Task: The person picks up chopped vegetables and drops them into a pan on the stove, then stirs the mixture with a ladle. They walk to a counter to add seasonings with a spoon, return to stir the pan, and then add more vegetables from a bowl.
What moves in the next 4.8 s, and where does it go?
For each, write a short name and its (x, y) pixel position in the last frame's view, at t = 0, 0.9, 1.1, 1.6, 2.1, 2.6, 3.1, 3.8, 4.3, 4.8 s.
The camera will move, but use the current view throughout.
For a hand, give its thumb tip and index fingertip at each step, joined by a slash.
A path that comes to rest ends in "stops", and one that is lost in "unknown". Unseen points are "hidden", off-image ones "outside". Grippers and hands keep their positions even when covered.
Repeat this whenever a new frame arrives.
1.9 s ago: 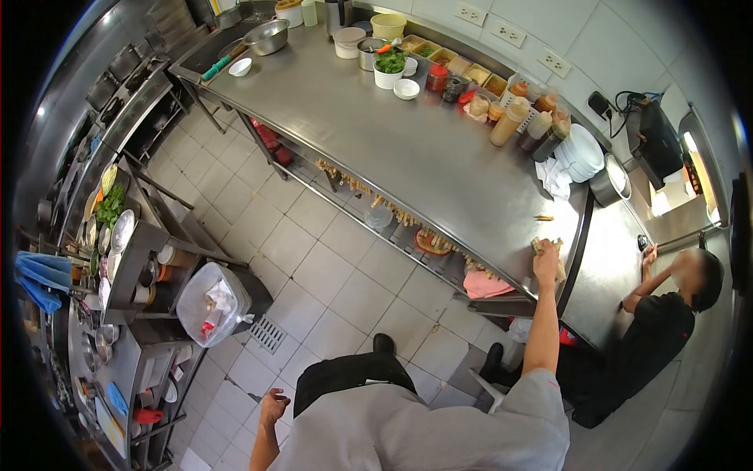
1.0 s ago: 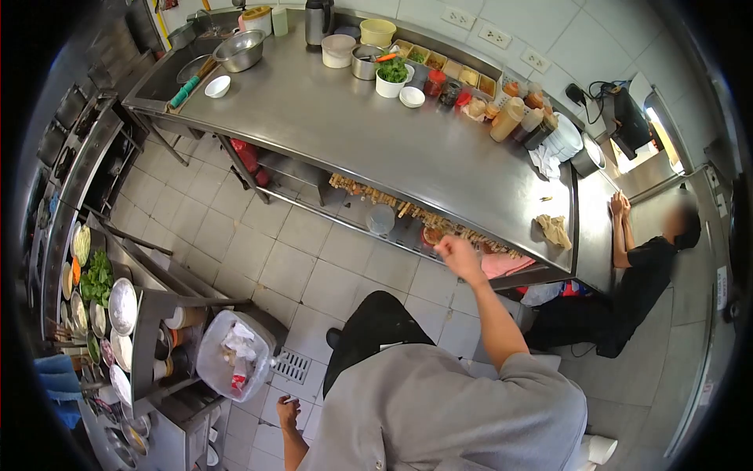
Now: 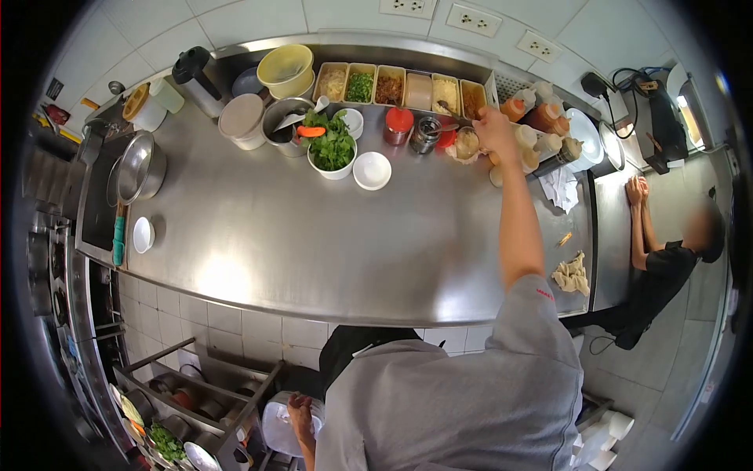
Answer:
left hand: (309, 400)/(298, 393) (313, 401)/(304, 396) (317, 403)/(305, 397) (321, 402)/(310, 396) (328, 407)/(315, 402) (306, 398)/(297, 395) (251, 388)/(246, 386) (136, 342)/(138, 341) (145, 354)/(147, 354) (112, 349)/(115, 351)
right hand: (476, 123)/(481, 115) (474, 98)/(475, 98) (473, 101)/(472, 101) (381, 93)/(383, 83) (382, 86)/(379, 79) (387, 86)/(386, 80) (408, 50)/(408, 52) (97, 166)/(101, 157) (58, 254)/(59, 253) (37, 269)/(37, 269)

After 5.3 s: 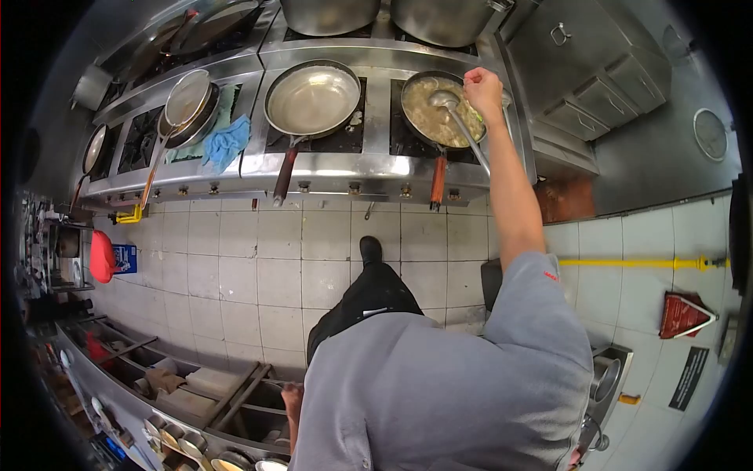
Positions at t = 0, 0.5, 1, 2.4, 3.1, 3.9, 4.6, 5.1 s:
left hand: (300, 382)/(295, 378) (293, 323)/(288, 313) (288, 329)/(284, 320) outside outside outside outside outside
right hand: (472, 82)/(470, 78) (466, 108)/(463, 93) (500, 343)/(500, 342) outside outside outside outside outside

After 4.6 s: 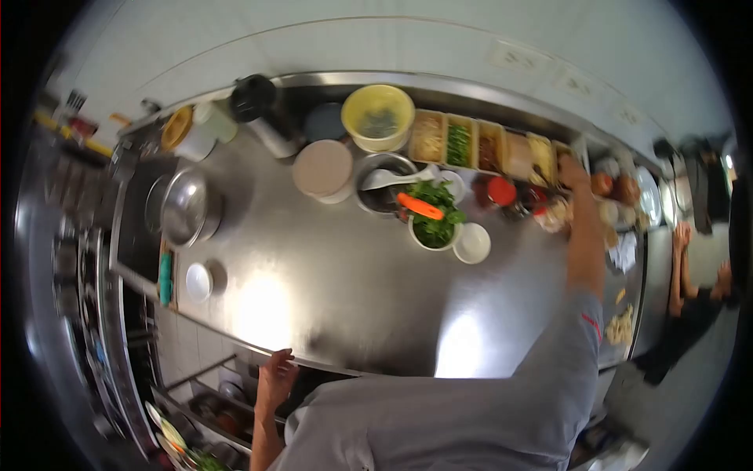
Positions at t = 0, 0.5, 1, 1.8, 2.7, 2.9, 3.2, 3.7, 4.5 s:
left hand: (295, 368)/(289, 352) (285, 377)/(278, 359) (235, 390)/(229, 377) (144, 376)/(142, 371) (134, 367)/(136, 369) (131, 368)/(133, 371) (135, 360)/(138, 363) (125, 349)/(128, 351) (128, 341)/(129, 338)
right hand: (558, 168)/(560, 164) (560, 166)/(562, 161) (556, 146)/(557, 140) (104, 252)/(105, 247) (61, 279)/(61, 277) (62, 276)/(63, 275) (69, 273)/(68, 272) (76, 262)/(73, 259) (166, 218)/(170, 211)

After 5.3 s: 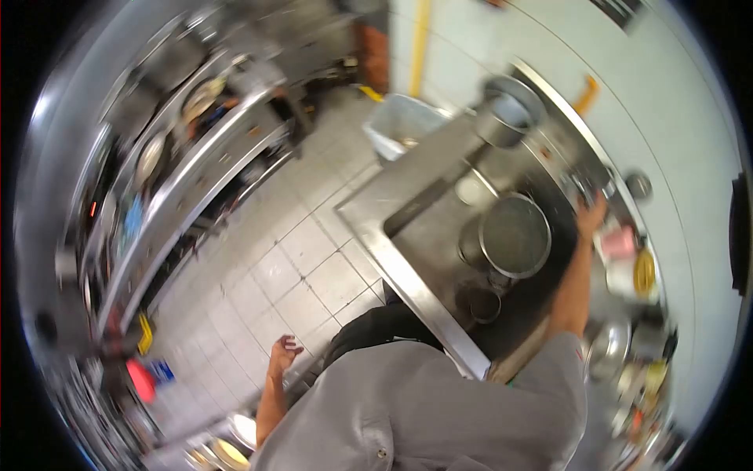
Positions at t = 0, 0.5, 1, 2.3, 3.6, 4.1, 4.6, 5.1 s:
left hand: (303, 350)/(292, 338) (338, 421)/(325, 413) outside outside outside outside outside outside
right hand: (582, 202)/(591, 193) (530, 225)/(533, 223) (234, 313)/(222, 308) outside unknown

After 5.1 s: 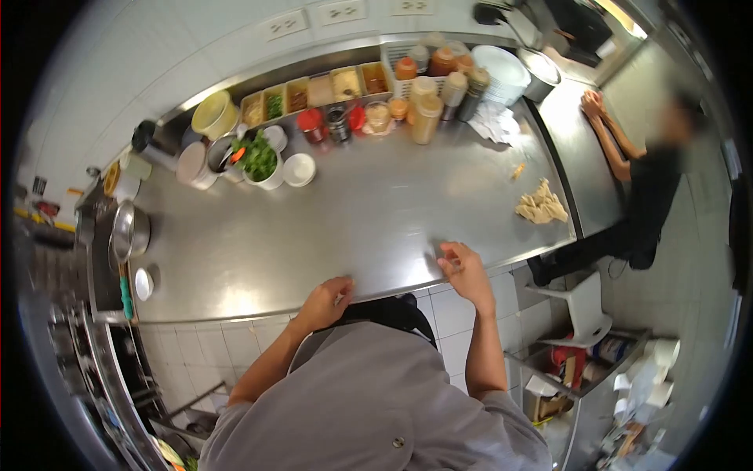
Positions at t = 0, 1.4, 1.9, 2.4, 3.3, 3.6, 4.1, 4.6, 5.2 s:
pinch of chopped green onion: hidden hidden hidden hidden hidden hidden (78, 288) (69, 317) (65, 346)
left hand: (350, 297)/(352, 285) (266, 351)/(257, 344) (290, 366)/(279, 359) (302, 382)/(291, 376) (213, 407)/(208, 404) (165, 396)/(163, 394) (136, 397)/(135, 397) (160, 395)/(164, 395) (132, 387)/(135, 390)
right hand: (442, 262)/(445, 249) (268, 110)/(269, 110) (271, 105)/(271, 105) (271, 112)/(271, 109) (264, 83)/(269, 78) (138, 186)/(140, 178) (76, 287)/(76, 286) (67, 316)/(68, 316) (66, 345)/(66, 345)

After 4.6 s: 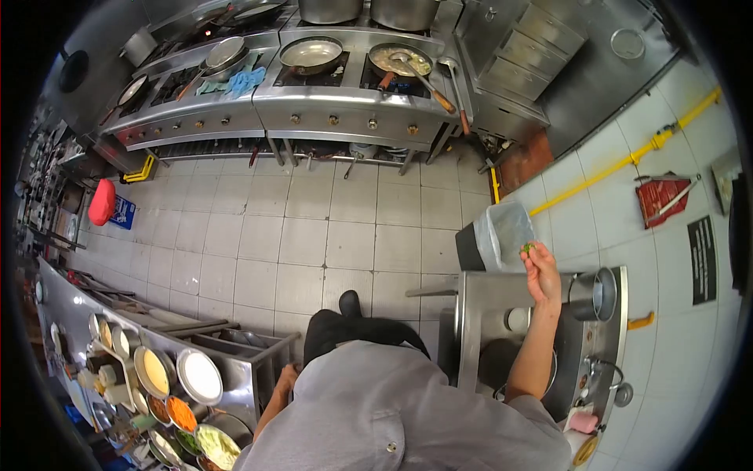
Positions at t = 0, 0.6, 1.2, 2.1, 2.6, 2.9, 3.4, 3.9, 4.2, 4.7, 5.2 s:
metal ladle with wooden handle: (422, 79) (422, 79) (422, 79) (418, 75) (424, 69) (442, 75) (426, 79) (429, 73) (439, 78) (418, 75) (430, 73)
pinch of chopped green onion: (527, 248) (413, 36) (398, 54) hidden hidden hidden hidden hidden hidden hidden hidden
left hand: (302, 371)/(299, 366) (306, 282)/(300, 281) (318, 257)/(309, 258) (303, 243)/(299, 241) (306, 241)/(300, 242) (307, 235)/(300, 236) (309, 246)/(304, 246) (304, 238)/(298, 239) (307, 243)/(302, 243) (314, 239)/(305, 241) (320, 233)/(313, 234)
right hand: (533, 250)/(529, 242) (416, 42)/(413, 40) (408, 53)/(398, 42) (420, 65)/(409, 63) (427, 71)/(422, 74) (438, 73)/(444, 74) (431, 75)/(421, 74) (432, 74)/(426, 77) (437, 79)/(441, 78) (424, 72)/(414, 71) (437, 75)/(428, 77)

